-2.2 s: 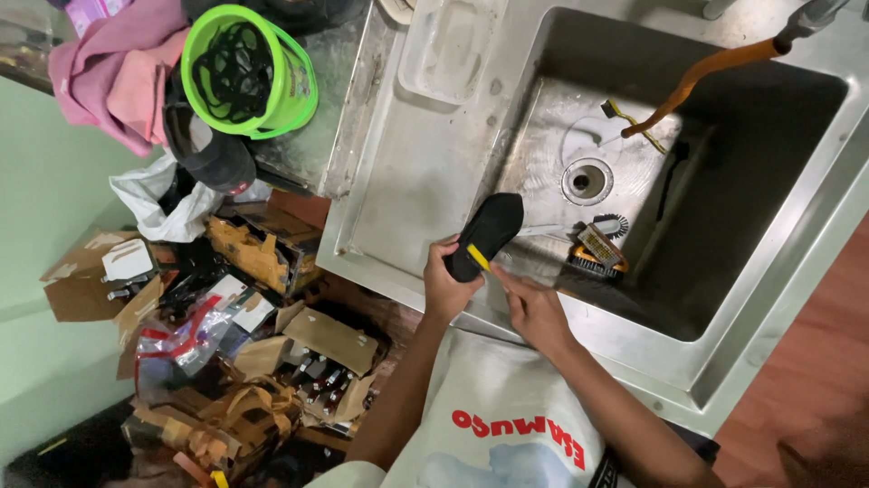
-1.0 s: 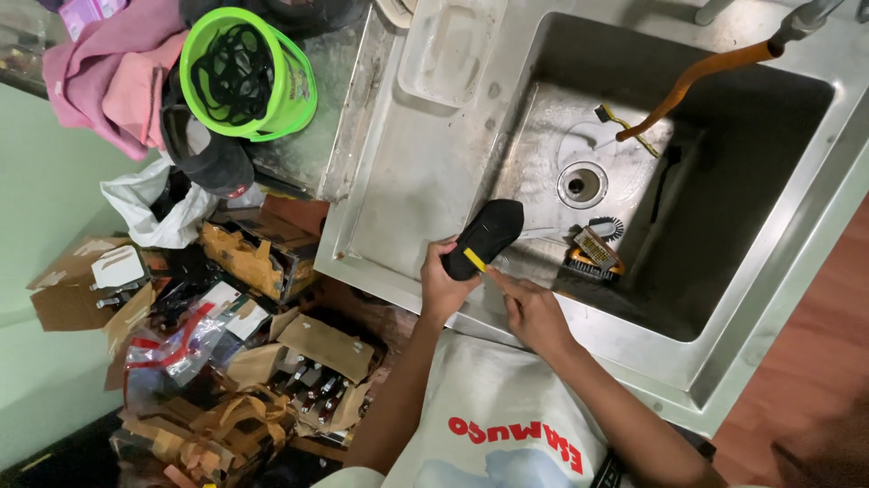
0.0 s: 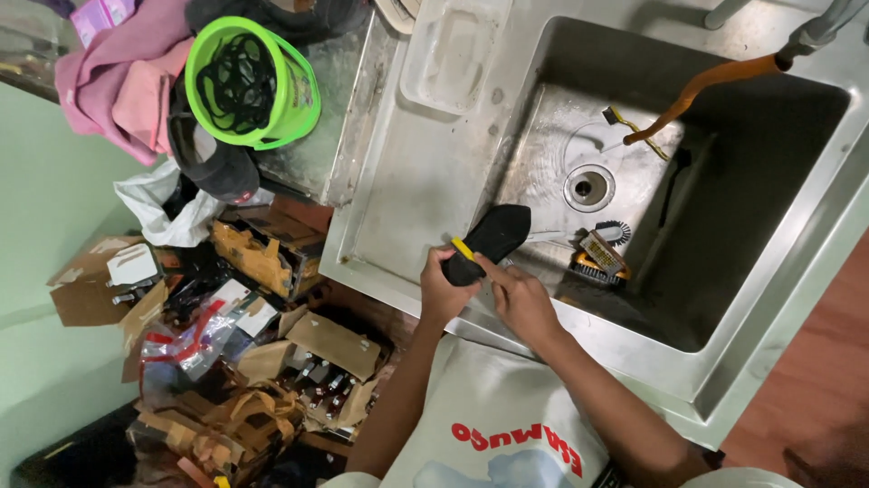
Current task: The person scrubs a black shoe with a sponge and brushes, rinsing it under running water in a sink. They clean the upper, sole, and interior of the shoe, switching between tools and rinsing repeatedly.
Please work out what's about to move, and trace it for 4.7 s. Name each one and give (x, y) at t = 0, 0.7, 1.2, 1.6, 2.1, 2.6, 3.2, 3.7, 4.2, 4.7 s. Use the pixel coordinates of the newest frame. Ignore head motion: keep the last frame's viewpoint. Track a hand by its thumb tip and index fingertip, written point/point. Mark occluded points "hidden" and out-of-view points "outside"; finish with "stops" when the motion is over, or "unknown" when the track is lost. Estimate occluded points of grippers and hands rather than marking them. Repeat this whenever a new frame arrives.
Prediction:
black pointed flat shoe: (490, 241) (485, 245) (485, 244) (487, 246) (503, 231) (545, 209) (536, 210) (531, 211) (530, 224) (548, 234)
yellow long-handled brush: (474, 259) (612, 172) (612, 170) (614, 176) (665, 131) (629, 203) (599, 199) (594, 201) (646, 196) (634, 223)
orange faucet hose: (697, 85) (697, 85) (697, 85) (697, 85) (700, 84) (699, 156) (727, 148) (679, 143) (690, 93) (690, 93)
left hand: (480, 283)/(453, 257) (481, 283)/(455, 259) (480, 286)/(455, 260) (481, 285)/(456, 260) (495, 268)/(473, 240) (534, 227)/(533, 199) (522, 228)/(522, 201) (519, 232)/(527, 207) (490, 281)/(458, 248) (511, 291)/(476, 265)
right hand: (499, 284)/(479, 258) (615, 184)/(609, 177) (619, 179)/(610, 172) (617, 179)/(615, 177) (633, 134)/(645, 123) (612, 209)/(611, 213) (578, 201)/(575, 208) (574, 203)/(582, 208) (627, 203)/(628, 202) (628, 239)/(630, 241)

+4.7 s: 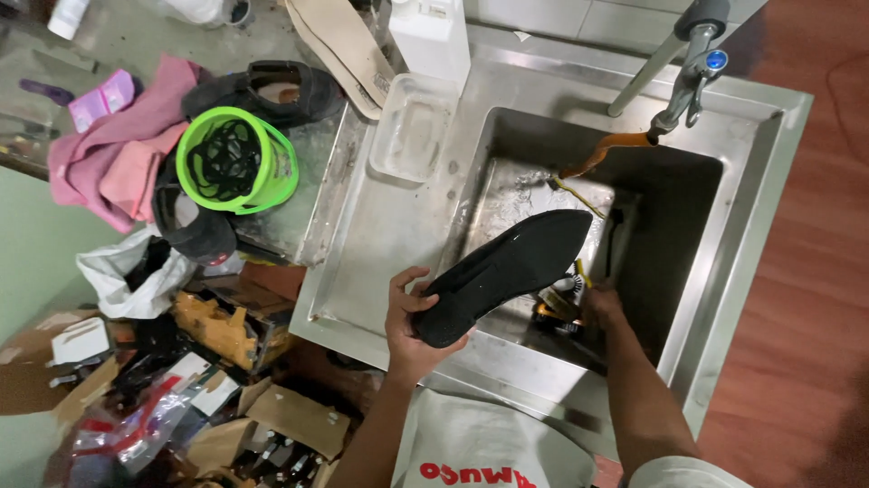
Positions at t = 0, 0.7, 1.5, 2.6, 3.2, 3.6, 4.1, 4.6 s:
black pointed flat shoe: (502, 274) (471, 279) (418, 290) (423, 294) (423, 292) (422, 292) (401, 272) (393, 269)
yellow long-handled brush: (582, 274) (562, 257) (464, 280) (475, 284) (484, 291) (498, 254) (436, 136) (415, 267)
left hand: (475, 328)/(441, 304) (449, 336)/(413, 310) (397, 329)/(388, 300) (401, 328)/(386, 304) (403, 326)/(384, 302) (402, 324)/(387, 300) (388, 309)/(365, 294) (383, 304)/(355, 291)
right hand: (579, 288)/(582, 290) (561, 270)/(566, 265) (463, 280)/(467, 283) (470, 283)/(473, 283) (480, 290)/(484, 294) (504, 250)/(501, 261) (446, 138)/(444, 133) (435, 296)/(414, 273)

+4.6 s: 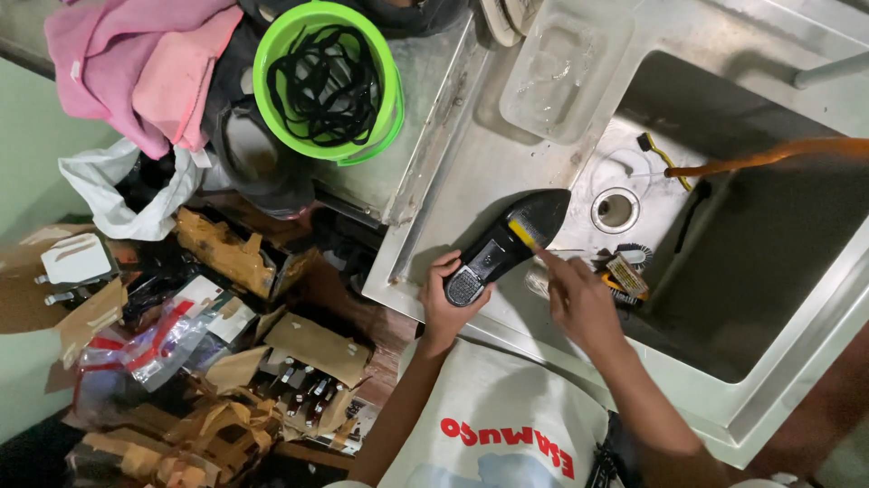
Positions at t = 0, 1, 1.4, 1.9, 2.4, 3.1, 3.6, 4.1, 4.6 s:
yellow long-handled brush: (536, 247) (514, 277) (523, 261) (524, 241) (551, 270) (474, 306) (475, 297) (485, 288) (478, 294)
right hand: (557, 282)/(537, 255) (538, 309)/(517, 286) (543, 289)/(523, 267) (545, 270)/(523, 245) (574, 306)/(557, 277) (499, 333)/(476, 315) (499, 325)/(476, 309) (508, 317)/(491, 300) (502, 316)/(487, 307)

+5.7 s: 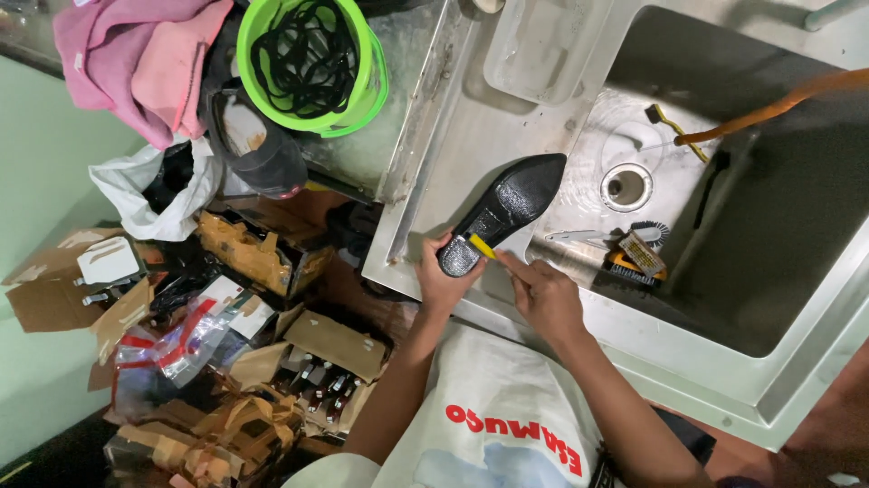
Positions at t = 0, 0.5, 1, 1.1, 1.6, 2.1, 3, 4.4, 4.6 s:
yellow long-handled brush: (496, 256) (487, 244) (490, 254) (506, 245) (514, 243) (536, 210) (582, 168) (516, 220) (544, 196)
right hand: (520, 277)/(503, 259) (511, 271)/(490, 251) (513, 279)/(495, 263) (526, 269)/(513, 251) (534, 265)/(520, 248) (554, 236)/(540, 213) (590, 191)/(587, 166) (539, 245)/(518, 223) (559, 226)/(546, 200)

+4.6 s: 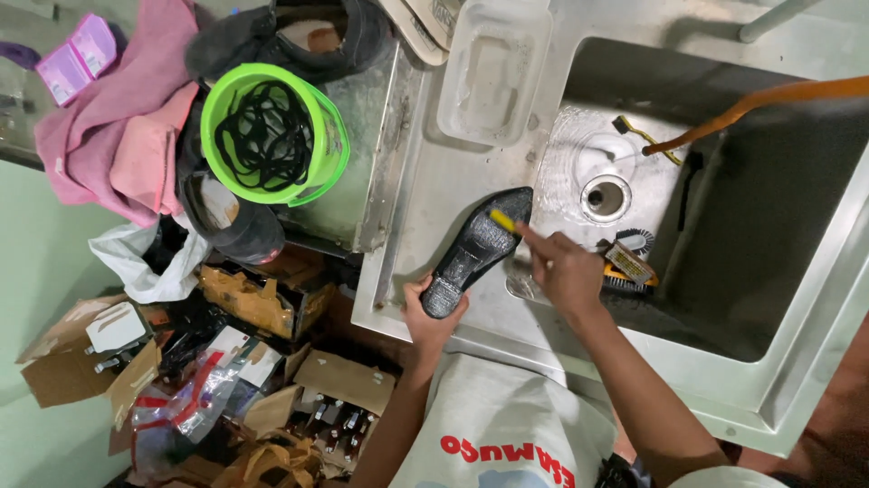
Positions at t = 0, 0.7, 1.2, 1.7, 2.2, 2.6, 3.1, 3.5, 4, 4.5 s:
yellow long-handled brush: (516, 228) (539, 234) (546, 214) (543, 205) (542, 199) (516, 236) (484, 260) (479, 249) (484, 257) (491, 253)
right hand: (535, 255)/(518, 232) (553, 249)/(542, 232) (561, 234)/(548, 214) (556, 220)/(547, 202) (554, 222)/(543, 193) (531, 253)/(512, 232) (504, 275)/(483, 258) (501, 266)/(477, 246) (501, 270)/(485, 262) (508, 272)/(490, 253)

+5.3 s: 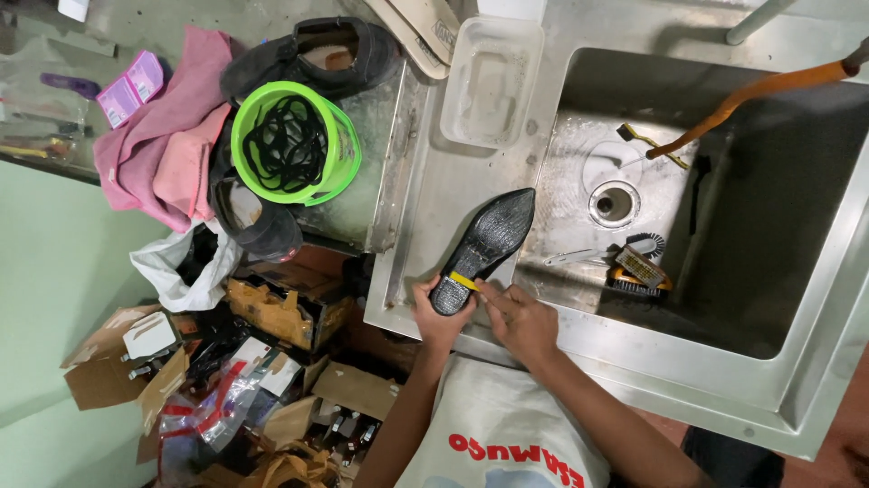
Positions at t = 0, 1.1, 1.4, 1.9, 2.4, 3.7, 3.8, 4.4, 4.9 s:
black pointed flat shoe: (483, 249) (484, 247) (505, 256) (617, 292) (634, 283) (614, 291) (616, 291) (611, 304) (608, 298)
yellow long-handled brush: (478, 289) (565, 206) (672, 229) (737, 221) (712, 238) (695, 327) (746, 298) (777, 281) (719, 269)
left hand: (475, 295)/(439, 283) (480, 288)/(439, 277) (496, 299)/(455, 291) (582, 328)/(544, 325) (658, 330)/(630, 237) (607, 321)/(598, 250) (607, 323)/(598, 251) (607, 325)/(603, 262) (597, 302)/(607, 268)
right hand: (490, 299)/(477, 291) (576, 222)/(574, 222) (657, 237)/(658, 225) (707, 239)/(691, 233) (677, 256)/(677, 224) (706, 332)/(710, 329) (763, 302)/(760, 302) (789, 279)/(788, 282) (732, 271)/(727, 276)

